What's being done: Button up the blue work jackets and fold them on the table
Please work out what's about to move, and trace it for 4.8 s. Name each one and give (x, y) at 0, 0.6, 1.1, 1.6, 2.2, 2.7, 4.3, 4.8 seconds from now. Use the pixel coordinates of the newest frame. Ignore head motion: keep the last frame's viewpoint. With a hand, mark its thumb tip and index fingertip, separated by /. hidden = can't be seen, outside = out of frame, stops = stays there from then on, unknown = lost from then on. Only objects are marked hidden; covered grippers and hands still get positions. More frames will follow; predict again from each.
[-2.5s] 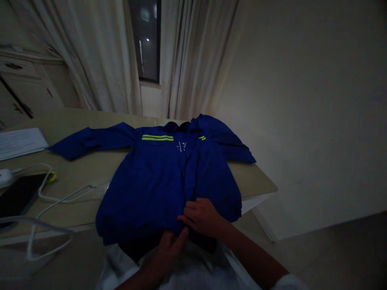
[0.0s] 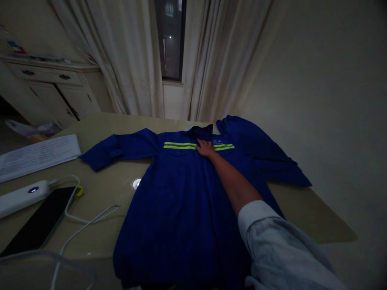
blue work jacket with neon yellow stripes: (190, 190) (200, 195) (204, 200) (206, 200) (204, 202) (205, 204) (201, 198) (202, 199)
right hand: (195, 145)/(198, 139) (201, 268)/(201, 252) outside/(217, 278) (219, 283)/(220, 277) (211, 279)/(222, 279) (208, 272)/(220, 275) (208, 160)/(207, 162) (207, 217)/(204, 194)

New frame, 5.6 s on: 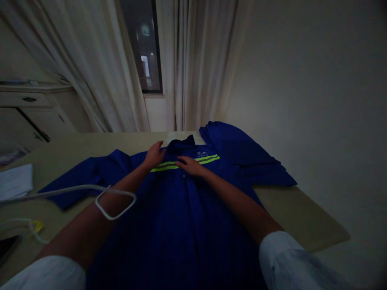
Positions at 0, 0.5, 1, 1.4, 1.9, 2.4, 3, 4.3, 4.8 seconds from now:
blue work jacket with neon yellow stripes: (186, 208) (186, 199) (182, 207) (182, 208) (185, 203) (183, 204) (180, 200) (180, 211) (184, 207)
left hand: (163, 149)/(161, 142) (170, 148)/(168, 141) (187, 164)/(183, 162) (189, 167)/(185, 159) (165, 147)/(163, 139) (166, 156)/(169, 153) (171, 151)/(168, 144) (147, 154)/(136, 148) unknown
right hand: (175, 163)/(176, 158) (186, 200)/(193, 183) outside/(181, 257) outside (193, 162)/(195, 151) (196, 156)/(191, 156) (185, 152)/(186, 144) unknown

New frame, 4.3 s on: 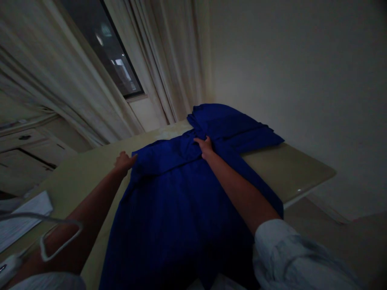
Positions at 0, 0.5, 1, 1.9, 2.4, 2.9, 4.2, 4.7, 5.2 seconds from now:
blue work jacket with neon yellow stripes: (184, 195) (186, 190) (188, 184) (184, 197) (181, 189) (169, 174) (154, 175) (164, 165) (166, 165)

